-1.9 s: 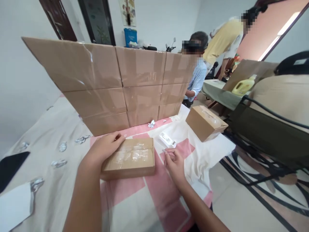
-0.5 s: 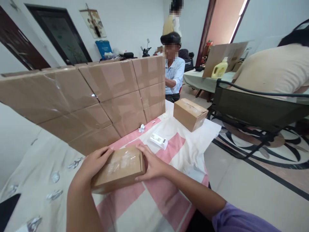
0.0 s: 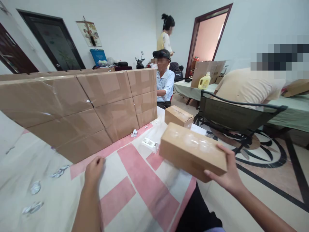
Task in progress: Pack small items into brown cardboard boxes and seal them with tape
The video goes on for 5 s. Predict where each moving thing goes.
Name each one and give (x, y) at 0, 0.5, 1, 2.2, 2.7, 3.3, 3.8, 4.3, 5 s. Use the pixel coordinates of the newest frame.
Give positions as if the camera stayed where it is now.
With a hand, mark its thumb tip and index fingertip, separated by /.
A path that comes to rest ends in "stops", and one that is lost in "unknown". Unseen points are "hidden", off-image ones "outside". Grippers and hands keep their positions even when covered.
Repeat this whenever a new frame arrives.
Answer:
taped brown cardboard box: (192, 151) (197, 134) (177, 117) (173, 114) stops
taped brown cardboard box: (179, 117) (179, 117) (161, 105) hidden hidden hidden (159, 100) stops
brown cardboard box with tabbed flaps: hidden hidden hidden (57, 124) (29, 130) outside (107, 171) (115, 165) (120, 162)
purple tissue pack: hidden hidden hidden (39, 144) outside hidden (121, 210) outside (113, 151)
left hand: (103, 155)/(103, 159) (110, 157)/(108, 162) (110, 156)/(108, 161) (57, 142)/(57, 142) outside/(12, 151) outside (132, 215)/(123, 196) outside (105, 155)/(100, 160)
right hand: (204, 169)/(217, 146) (201, 145)/(216, 133) (176, 124)/(188, 115) (21, 135)/(40, 122) (11, 144)/(21, 137) outside (121, 179)/(94, 189) (132, 183)/(115, 195) (130, 184)/(115, 193)

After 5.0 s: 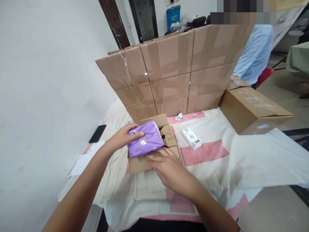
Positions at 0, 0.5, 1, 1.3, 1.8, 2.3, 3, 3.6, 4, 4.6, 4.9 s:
brown cardboard box with tabbed flaps: (154, 146) (151, 146) (150, 150) (145, 147) (151, 146) (155, 142) (144, 144) stops
purple tissue pack: (145, 139) (155, 144) (157, 147) (152, 141) (152, 141) hidden hidden hidden hidden hidden hidden
white tape dispenser: (192, 138) (192, 138) (192, 138) (192, 138) (192, 138) (192, 138) (191, 138) (195, 141) (196, 142) (197, 143) (194, 143)
left hand: (145, 133)/(142, 133) (157, 142)/(155, 141) (151, 141)/(149, 141) (135, 140)/(138, 144) (133, 130)/(139, 128) (157, 159)/(155, 142) (189, 174)/(195, 160) (205, 147)/(190, 129) (206, 147)/(190, 129) (206, 149)/(196, 134) (197, 146)/(195, 134)
right hand: (156, 167)/(143, 165) (156, 169)/(146, 166) (154, 171)/(149, 161) (158, 168)/(156, 155) (166, 149)/(166, 144) (180, 136)/(180, 126) (198, 136)/(196, 140) (195, 136)/(200, 142) (206, 149)/(217, 160) (205, 149)/(217, 160) (203, 149)/(215, 161)

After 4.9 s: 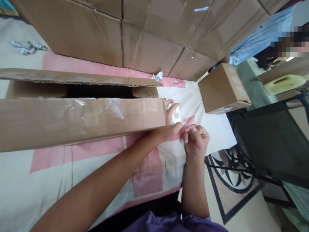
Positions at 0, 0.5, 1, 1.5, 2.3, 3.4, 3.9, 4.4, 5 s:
brown cardboard box with tabbed flaps: (83, 110) (83, 110) (83, 110) (83, 110) (83, 110) (83, 110) (83, 110) (83, 110) (109, 104)
left hand: (179, 121)/(180, 106) (176, 108)/(176, 109) (177, 108)/(175, 109) (178, 109)/(175, 110) (178, 109)/(176, 110) (184, 119)/(183, 115) (198, 136)/(197, 136) unknown
right hand: (192, 127)/(197, 140) (187, 127)/(193, 139) (184, 127)/(190, 137) (184, 127)/(191, 136) (182, 127)/(188, 137) (185, 135)/(189, 138) (188, 134)/(190, 134) unknown

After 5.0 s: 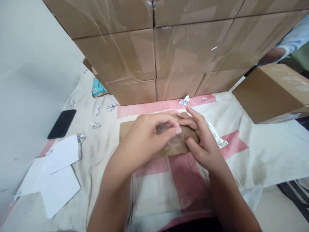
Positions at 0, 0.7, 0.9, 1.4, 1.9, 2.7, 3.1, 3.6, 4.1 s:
brown cardboard box with tabbed flaps: (157, 137) (157, 138) (156, 137) (156, 136) (155, 136) (174, 130) (178, 130) stops
left hand: (179, 128)/(180, 134) (177, 133)/(179, 129) (177, 132)/(178, 129) (178, 133)/(181, 110) (176, 129)/(176, 119) (171, 116)/(174, 114) (105, 97)/(118, 100) (87, 129)/(88, 120) (90, 127)/(95, 125)
right hand: (185, 137)/(186, 108) (186, 139)/(186, 110) (185, 139)/(187, 110) (184, 138)/(187, 109) (185, 138)/(188, 108) (177, 136)/(182, 112) unknown

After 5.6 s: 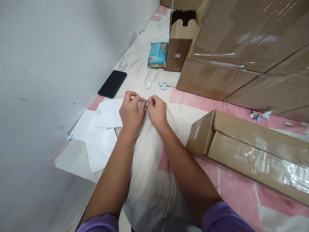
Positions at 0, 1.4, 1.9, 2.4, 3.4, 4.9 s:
crumpled white label paper: (146, 102) (146, 100) (143, 99) (143, 100) (130, 107) hidden
left hand: (144, 101)/(144, 102) (140, 97)/(136, 97) (140, 98)/(136, 97) (141, 99)/(136, 97) (125, 92)/(121, 94) (138, 95)/(134, 94)
right hand: (149, 99)/(147, 103) (153, 98)/(150, 98) (156, 96)/(152, 96) (143, 102)/(142, 98) (148, 99)/(146, 101) (150, 93)/(147, 93)

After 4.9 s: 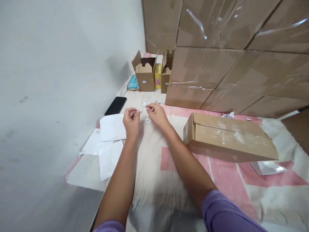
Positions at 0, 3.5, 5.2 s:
left hand: (139, 110)/(136, 111) (215, 118)/(204, 104) (213, 117)/(205, 105)
right hand: (148, 109)/(145, 109) (246, 165)/(262, 170) (256, 170)/(258, 166)

